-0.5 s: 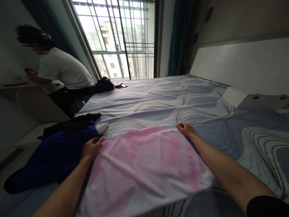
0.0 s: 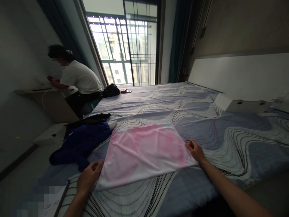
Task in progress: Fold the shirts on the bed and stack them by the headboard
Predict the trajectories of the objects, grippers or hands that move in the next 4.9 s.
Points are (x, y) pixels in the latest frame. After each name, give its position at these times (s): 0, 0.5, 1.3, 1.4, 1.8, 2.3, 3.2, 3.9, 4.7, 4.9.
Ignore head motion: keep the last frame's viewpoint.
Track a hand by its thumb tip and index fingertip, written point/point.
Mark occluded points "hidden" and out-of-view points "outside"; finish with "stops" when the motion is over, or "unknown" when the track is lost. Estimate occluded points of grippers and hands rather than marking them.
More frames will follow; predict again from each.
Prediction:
pink and white printed T-shirt: (144, 152) (147, 154) (146, 176) (146, 176) (146, 176) (147, 176) (148, 179) stops
left hand: (103, 161)/(101, 165) (99, 175)/(98, 186) (143, 163)/(142, 152) (136, 158)/(136, 148) (119, 150)/(119, 143) (109, 146)/(106, 148) (109, 145)/(105, 147) (124, 170)/(127, 159) outside outside
right hand: (187, 145)/(187, 142) (197, 159)/(195, 153) (146, 169)/(149, 154) (149, 160)/(151, 148) (163, 141)/(165, 134) (177, 134)/(179, 135) (167, 138)/(173, 132) (167, 147)/(171, 138) (212, 200)/(196, 187) (212, 195)/(199, 186)

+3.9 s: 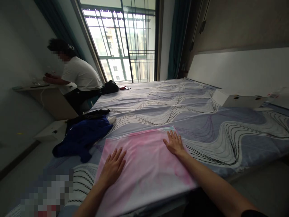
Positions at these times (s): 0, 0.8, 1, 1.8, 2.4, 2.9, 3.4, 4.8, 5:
pink and white printed T-shirt: (144, 164) (144, 164) (144, 164) (144, 164) (144, 164) (146, 176) (145, 162) (147, 159) (147, 159)
left hand: (124, 161)/(126, 151) outside/(94, 216) outside unknown
right hand: (164, 140)/(168, 132) (204, 185)/(190, 174) (204, 181)/(193, 174) (214, 195)/(201, 186) (215, 196)/(206, 189) (216, 180)/(209, 177) (179, 138)/(179, 140) (179, 138)/(178, 135) (179, 138)/(178, 135)

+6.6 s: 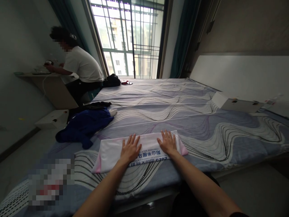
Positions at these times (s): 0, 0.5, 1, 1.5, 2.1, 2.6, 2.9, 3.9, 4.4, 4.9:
pink and white printed T-shirt: (141, 151) (141, 151) (141, 151) (141, 151) (141, 151) (141, 151) (141, 151) (140, 150) (150, 151) (152, 153)
left hand: (140, 145)/(140, 137) (123, 144)/(119, 138) (100, 148)/(98, 148) (100, 151)/(100, 154) (138, 150)/(137, 140) (119, 144)/(117, 138) (117, 144)/(113, 138) (111, 146)/(107, 140) (93, 148)/(94, 142) (119, 154)/(123, 149)
right hand: (158, 138)/(162, 131) (150, 143)/(153, 134) (165, 140)/(168, 133) (168, 141)/(169, 134) (161, 142)/(165, 134) (163, 140)/(167, 132) (169, 139)/(173, 133) (176, 144)/(179, 144) (186, 146)/(187, 145) (187, 154)/(187, 160)

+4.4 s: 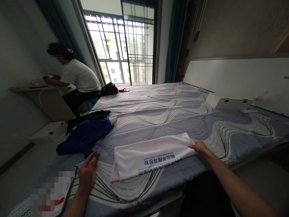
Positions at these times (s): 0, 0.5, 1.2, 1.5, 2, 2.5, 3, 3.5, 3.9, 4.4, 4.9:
pink and white printed T-shirt: (153, 156) (155, 156) (156, 154) (156, 154) (155, 156) (155, 154) (139, 159) stops
left hand: (96, 157)/(97, 151) (123, 160)/(126, 155) (139, 151)/(137, 144) (129, 152)/(127, 145) (122, 152)/(123, 146) (121, 154)/(122, 148) (115, 162)/(118, 159) (116, 162)/(116, 165) (116, 164)/(114, 168) (117, 162)/(117, 159) (131, 153)/(130, 145)
right hand: (187, 146)/(187, 146) (189, 154)/(189, 161) (179, 145)/(180, 137) (196, 145)/(199, 140) (190, 148)/(191, 150) (185, 145)/(187, 142) (130, 176)/(122, 167) (131, 177)/(124, 169) (127, 180)/(123, 171) (126, 179)/(123, 167) (142, 151)/(144, 141)

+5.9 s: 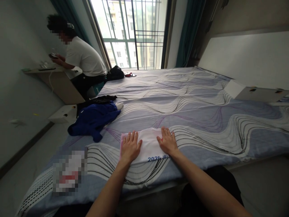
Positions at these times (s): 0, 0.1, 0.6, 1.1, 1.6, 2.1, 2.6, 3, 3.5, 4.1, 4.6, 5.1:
pink and white printed T-shirt: (147, 145) (147, 145) (143, 145) (143, 146) (172, 134) (208, 131) (208, 126) (204, 118) (209, 120) stops
left hand: (140, 140)/(137, 132) (136, 140)/(133, 133) (123, 143)/(122, 146) unknown
right hand: (158, 137)/(162, 128) (160, 137)/(164, 128) (160, 138)/(163, 140) (158, 140)/(160, 142) (189, 132)/(192, 137) unknown

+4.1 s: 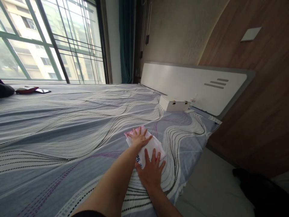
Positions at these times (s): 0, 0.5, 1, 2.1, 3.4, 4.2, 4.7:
left hand: (152, 135)/(147, 129) (101, 155)/(104, 145) outside unknown
right hand: (137, 162)/(147, 149) (137, 163)/(147, 150) (120, 187)/(123, 170) outside (52, 208)/(60, 206) (97, 186)/(87, 193) outside

